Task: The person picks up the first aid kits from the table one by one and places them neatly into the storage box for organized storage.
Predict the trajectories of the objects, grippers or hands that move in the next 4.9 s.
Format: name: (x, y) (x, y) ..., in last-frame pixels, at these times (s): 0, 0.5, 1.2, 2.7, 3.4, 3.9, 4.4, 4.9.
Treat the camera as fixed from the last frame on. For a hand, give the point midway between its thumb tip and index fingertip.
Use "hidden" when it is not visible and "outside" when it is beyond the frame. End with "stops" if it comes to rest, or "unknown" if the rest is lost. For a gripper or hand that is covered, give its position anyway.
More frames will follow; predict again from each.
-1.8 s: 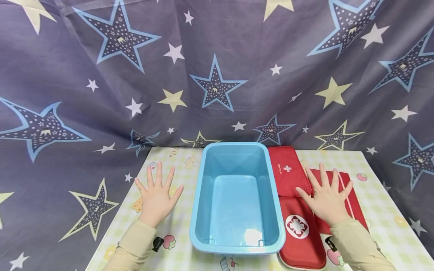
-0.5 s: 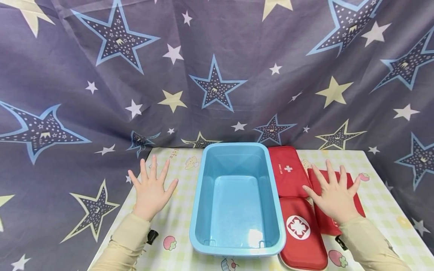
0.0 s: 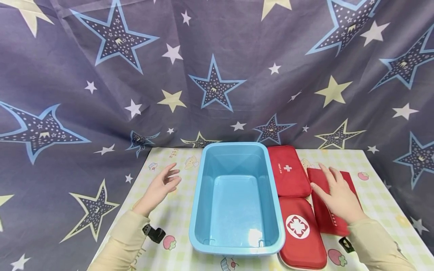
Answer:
left hand: (174, 169) (187, 177) (194, 180) stops
right hand: (308, 173) (312, 176) (312, 181) (307, 201) (301, 203) (294, 212) stops

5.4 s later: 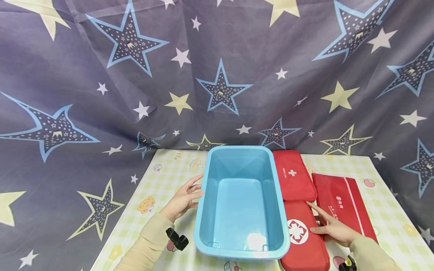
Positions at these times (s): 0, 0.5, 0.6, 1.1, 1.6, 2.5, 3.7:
red hard-shell first aid case with round white emblem: (300, 236) (301, 236) (300, 235) (300, 235) (300, 236) (304, 226) (311, 210)
right hand: (301, 214) (302, 215) (302, 214) (299, 211) (302, 214) (309, 204) (320, 191)

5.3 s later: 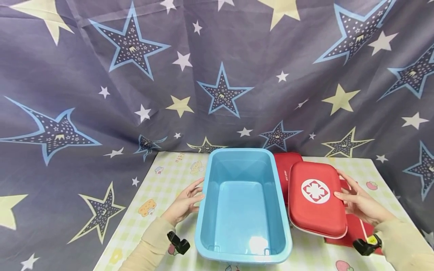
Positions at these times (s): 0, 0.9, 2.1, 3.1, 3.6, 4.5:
red hard-shell first aid case with round white emblem: (317, 198) (317, 194) (304, 187) (284, 178) (271, 173) (247, 177)
right hand: (328, 178) (328, 174) (313, 166) (296, 158) (284, 154) (260, 159)

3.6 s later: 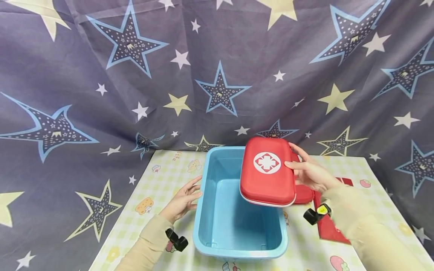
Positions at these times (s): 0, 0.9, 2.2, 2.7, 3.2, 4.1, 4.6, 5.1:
red hard-shell first aid case with round white emblem: (268, 170) (244, 174) (227, 190) (227, 196) (227, 199) (227, 205) stops
right hand: (280, 151) (257, 157) (234, 171) (232, 176) (231, 179) (229, 185) stops

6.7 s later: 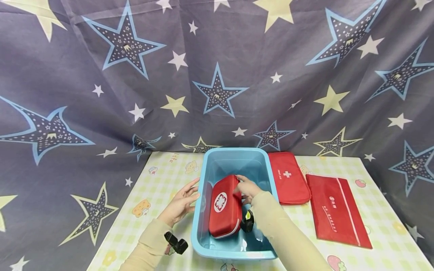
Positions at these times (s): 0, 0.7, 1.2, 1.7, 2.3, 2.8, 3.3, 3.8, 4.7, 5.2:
red hard-shell first aid case with round white emblem: (224, 205) (233, 210) stops
right hand: (230, 183) (230, 182) (224, 176) (226, 171) (237, 163) (250, 157) (262, 162) (269, 169) (291, 169) (304, 171)

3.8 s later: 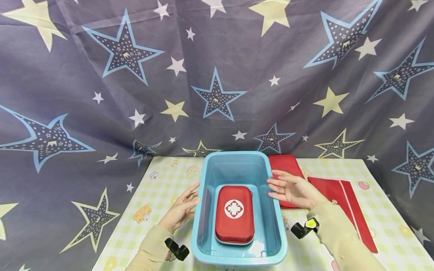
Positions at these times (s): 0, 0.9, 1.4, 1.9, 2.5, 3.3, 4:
right hand: (269, 172) (292, 172) (305, 174) (312, 177) (302, 178) (296, 184) (292, 189)

